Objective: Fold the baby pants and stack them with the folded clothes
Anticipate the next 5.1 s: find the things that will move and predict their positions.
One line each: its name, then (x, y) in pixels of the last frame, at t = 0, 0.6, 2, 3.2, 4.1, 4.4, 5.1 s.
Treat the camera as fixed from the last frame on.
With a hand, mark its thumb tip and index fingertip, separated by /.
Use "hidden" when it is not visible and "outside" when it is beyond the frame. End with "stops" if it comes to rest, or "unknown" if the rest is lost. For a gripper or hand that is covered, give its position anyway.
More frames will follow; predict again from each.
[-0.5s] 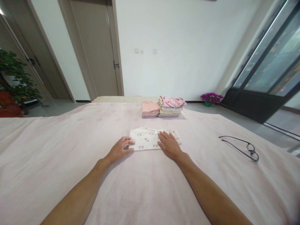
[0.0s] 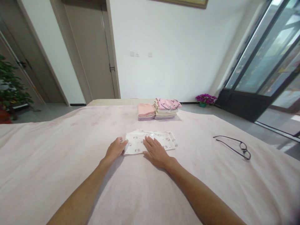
white patterned baby pants: (149, 142) (153, 140) (160, 140) (159, 137) (162, 139) stops
left hand: (127, 141)/(124, 139) (136, 134)/(134, 135) (152, 138)/(152, 135) (149, 149)/(152, 138) (158, 153)/(161, 146) (153, 137)/(155, 133) (154, 147)/(152, 136)
right hand: (144, 153)/(144, 141) (142, 156)/(143, 142) (158, 142)/(155, 139) (165, 138)/(160, 131) (175, 140)/(170, 134) (166, 138)/(163, 131) (164, 139)/(174, 132)

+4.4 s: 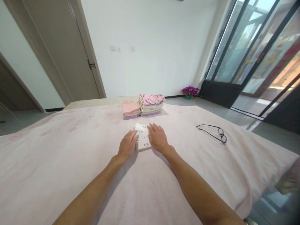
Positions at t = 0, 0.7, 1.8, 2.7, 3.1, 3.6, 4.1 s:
white patterned baby pants: (144, 137) (146, 136) (128, 118) (129, 103) (128, 103) (128, 104) (128, 102)
left hand: (137, 135)/(139, 131) (139, 145)/(137, 135) (113, 148)/(115, 141) unknown
right hand: (150, 134)/(148, 127) (150, 136)/(159, 127) (133, 114)/(134, 109) (134, 102)/(134, 101) (131, 100)/(131, 95) (128, 106)/(131, 103) (126, 114)/(125, 107)

